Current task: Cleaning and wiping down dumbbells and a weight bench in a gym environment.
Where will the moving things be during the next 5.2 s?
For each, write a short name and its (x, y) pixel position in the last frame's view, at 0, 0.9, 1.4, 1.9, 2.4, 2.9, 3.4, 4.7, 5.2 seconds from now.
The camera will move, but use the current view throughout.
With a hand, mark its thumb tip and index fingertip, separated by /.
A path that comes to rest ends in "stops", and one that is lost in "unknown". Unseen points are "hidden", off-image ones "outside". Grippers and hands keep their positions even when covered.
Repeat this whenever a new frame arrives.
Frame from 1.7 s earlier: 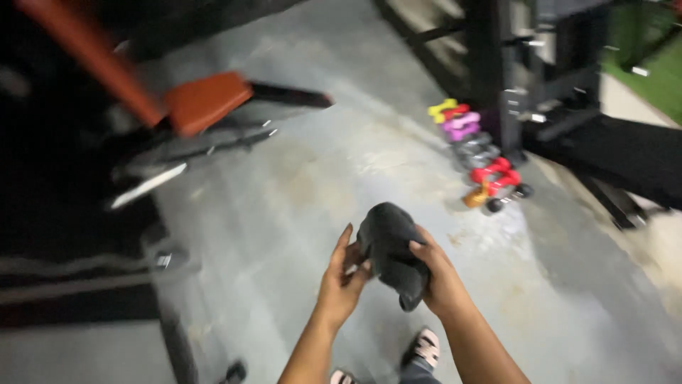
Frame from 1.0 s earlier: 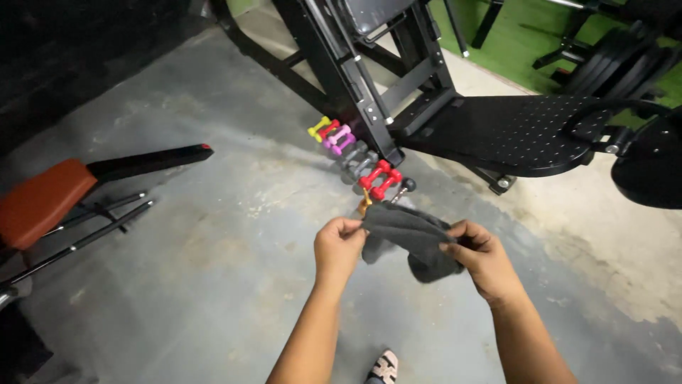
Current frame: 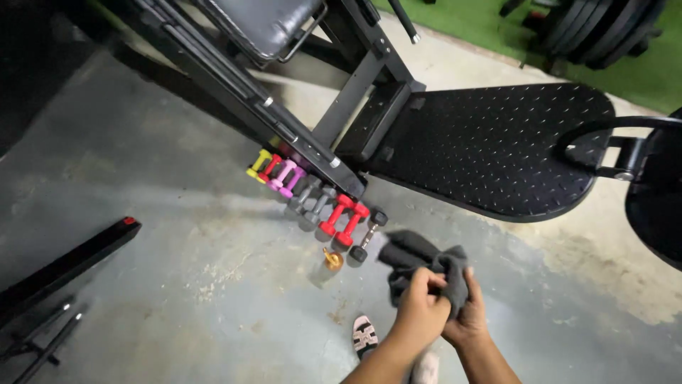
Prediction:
dark gray towel: (428, 272) (444, 296) (438, 285) (388, 230) (350, 280) (292, 284) (320, 327) (281, 292) (272, 255)
black hex dumbbell with chrome handle: (368, 237) (387, 260) (381, 267) (368, 281) (338, 302) (317, 308) (327, 320) (317, 295) (314, 300)
left hand: (446, 295)/(440, 283) (387, 261)/(384, 250) (387, 260)/(382, 255) (376, 280)/(374, 267) (370, 299)/(369, 273) (339, 315)/(338, 314) (370, 340)/(369, 308) (339, 298)/(330, 302) (315, 289)/(317, 286)
right hand: (471, 271)/(439, 272) (445, 327)/(468, 320) (446, 313)/(461, 308) (407, 290)/(419, 247) (373, 302)/(348, 253) (363, 329)/(350, 242) (337, 344)/(309, 291) (312, 312)/(268, 250) (288, 276)/(293, 230)

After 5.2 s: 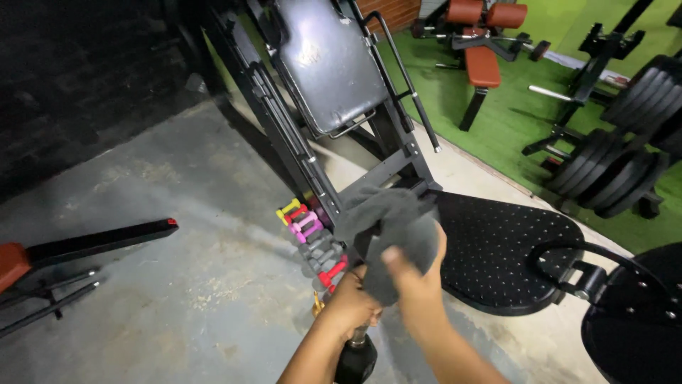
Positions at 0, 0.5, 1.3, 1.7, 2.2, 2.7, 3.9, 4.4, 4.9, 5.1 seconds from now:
dark gray towel: (389, 235) (381, 236) (369, 277) (397, 286) (419, 259) (365, 256) (386, 263) (386, 207) (360, 236) (334, 243)
black hex dumbbell with chrome handle: (364, 315) (373, 311) (311, 268) (344, 288) (335, 255) (320, 274) (320, 262) (344, 283) (320, 317) (342, 287)
left hand: (390, 288)/(392, 287) (405, 293)/(401, 293) (315, 242)/(324, 251) (354, 268)/(357, 271) (307, 230)/(314, 234) (315, 247)/(336, 232) (312, 241)/(321, 242) (348, 246)/(355, 252) (373, 262)/(360, 241) (373, 267)/(362, 263)
right hand: (399, 251)/(407, 227) (394, 255)/(405, 218) (395, 304)/(408, 251) (393, 269)/(382, 267) (422, 287)/(395, 274) (381, 274)/(382, 235) (393, 300)/(395, 249) (398, 219)/(394, 204) (350, 266)/(325, 239) (355, 248)/(322, 225)

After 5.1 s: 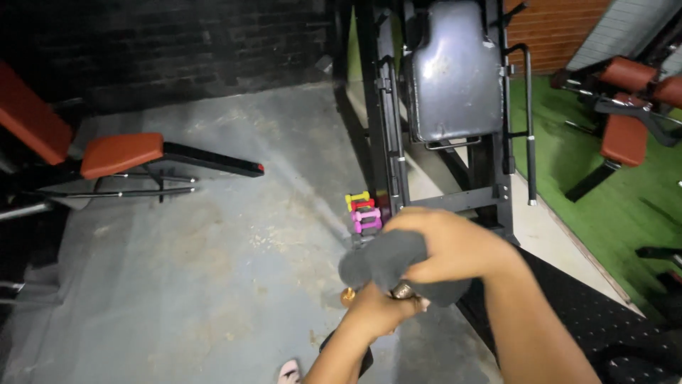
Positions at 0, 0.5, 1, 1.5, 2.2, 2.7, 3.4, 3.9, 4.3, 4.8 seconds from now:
dark gray towel: (396, 265) (354, 238) (183, 281) (139, 275) (103, 279) outside (77, 358) (34, 339) (50, 346) (52, 350)
black hex dumbbell with chrome handle: (386, 307) (327, 299) (185, 334) (120, 352) (13, 354) outside outside outside outside outside
left hand: (424, 305)/(415, 294) (357, 274)/(345, 284) (250, 299)/(243, 285) (179, 325)/(171, 331) outside outside outside outside outside outside
right hand: (414, 279)/(392, 243) (351, 279)/(365, 229) (197, 290)/(172, 256) (142, 271)/(120, 268) (107, 268)/(96, 282) outside (70, 361)/(81, 351) (25, 339)/(42, 325) (41, 349)/(58, 338) (43, 354)/(57, 344)

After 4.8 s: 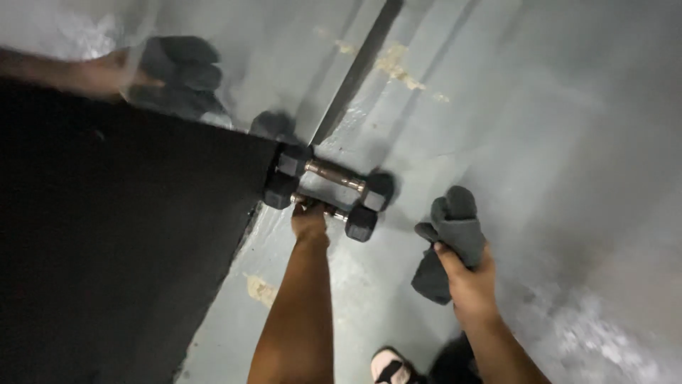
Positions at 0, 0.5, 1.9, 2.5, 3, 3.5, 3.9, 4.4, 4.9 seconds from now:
dark gray towel: (450, 243) (562, 286) hidden hidden hidden hidden outside outside outside
left hand: (323, 202)/(311, 195) (385, 290)/(393, 260) unknown
right hand: (441, 246)/(453, 231) (572, 301)/(556, 275) unknown

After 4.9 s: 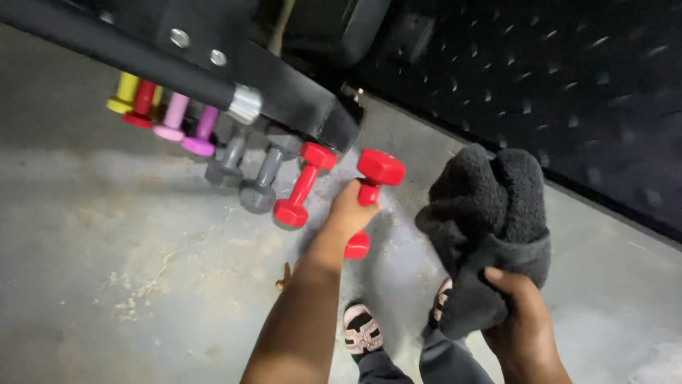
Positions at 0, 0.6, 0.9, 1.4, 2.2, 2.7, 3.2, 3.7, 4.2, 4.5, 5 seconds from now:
dark gray towel: (488, 235) outside hidden hidden hidden hidden hidden hidden hidden hidden hidden
left hand: (378, 208)/(368, 189) outside/(535, 284) outside/(633, 354) unknown
right hand: (494, 277)/(465, 264) outside unknown

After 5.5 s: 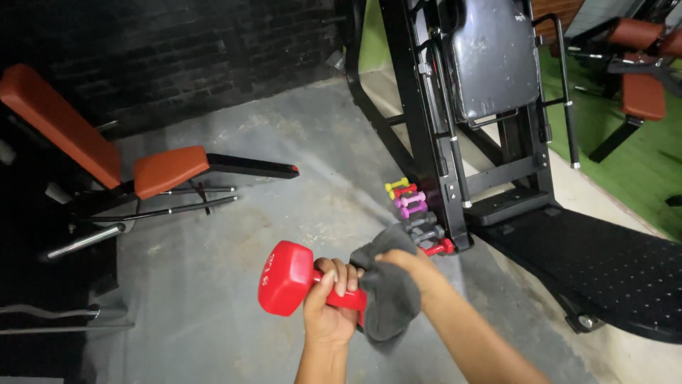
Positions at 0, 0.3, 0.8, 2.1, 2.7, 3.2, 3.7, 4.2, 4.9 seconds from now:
dark gray towel: (386, 288) (383, 282) (377, 253) (425, 252) (381, 269) (375, 262) (383, 271) (374, 262) (446, 273)
red 8 lb dumbbell: (330, 290) (317, 278) (334, 291) (360, 272) (339, 265) (323, 265) (314, 264) (325, 278) (391, 273)
left hand: (329, 275)/(331, 279) (292, 257)/(305, 254) (311, 268)/(320, 267) (350, 238)/(327, 217) (390, 258)/(343, 197) (351, 251)/(315, 200) (306, 246)/(296, 198) (357, 270)/(330, 214) (341, 252)/(350, 237)
right hand: (382, 255)/(374, 256) (396, 288)/(384, 266) (389, 254)/(396, 229) (450, 270)/(426, 246) (372, 321)/(380, 252) (390, 294)/(381, 251) (401, 283)/(402, 241) (356, 254)/(341, 238) (462, 250)/(440, 246)

